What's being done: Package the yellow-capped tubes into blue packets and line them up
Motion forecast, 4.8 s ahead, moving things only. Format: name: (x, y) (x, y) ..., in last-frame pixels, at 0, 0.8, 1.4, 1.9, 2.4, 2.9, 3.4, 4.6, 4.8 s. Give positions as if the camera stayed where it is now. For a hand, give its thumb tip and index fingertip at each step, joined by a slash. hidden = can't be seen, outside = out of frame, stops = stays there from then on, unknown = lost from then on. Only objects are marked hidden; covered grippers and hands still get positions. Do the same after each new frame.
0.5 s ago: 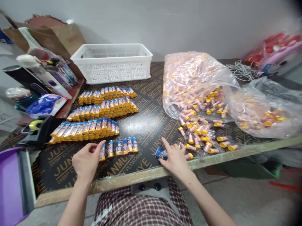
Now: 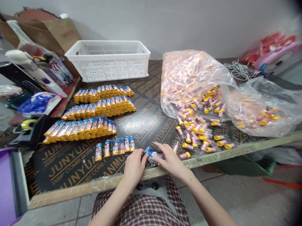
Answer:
pink tube with yellow cap: (176, 148) (176, 148) (173, 145) (168, 143) (162, 147) (156, 150) (149, 165) (97, 155) (91, 153)
blue printed packet: hidden hidden (151, 150) (150, 147) (141, 142) (141, 144) (147, 155) (98, 152) (91, 151)
left hand: (147, 153)/(147, 153) (154, 148)/(153, 148) (151, 150)/(151, 151) (150, 148)/(145, 148) (141, 142)/(136, 142) (136, 140)/(137, 144) (149, 155)/(151, 156) (109, 145)/(104, 149) (96, 146)/(90, 153)
right hand: (154, 157)/(154, 144) (154, 155)/(155, 142) (172, 147)/(173, 138) (172, 149)/(173, 142) (167, 157)/(166, 148) (162, 161)/(159, 152) (155, 169)/(152, 145) (138, 153)/(139, 135) (131, 148)/(131, 136)

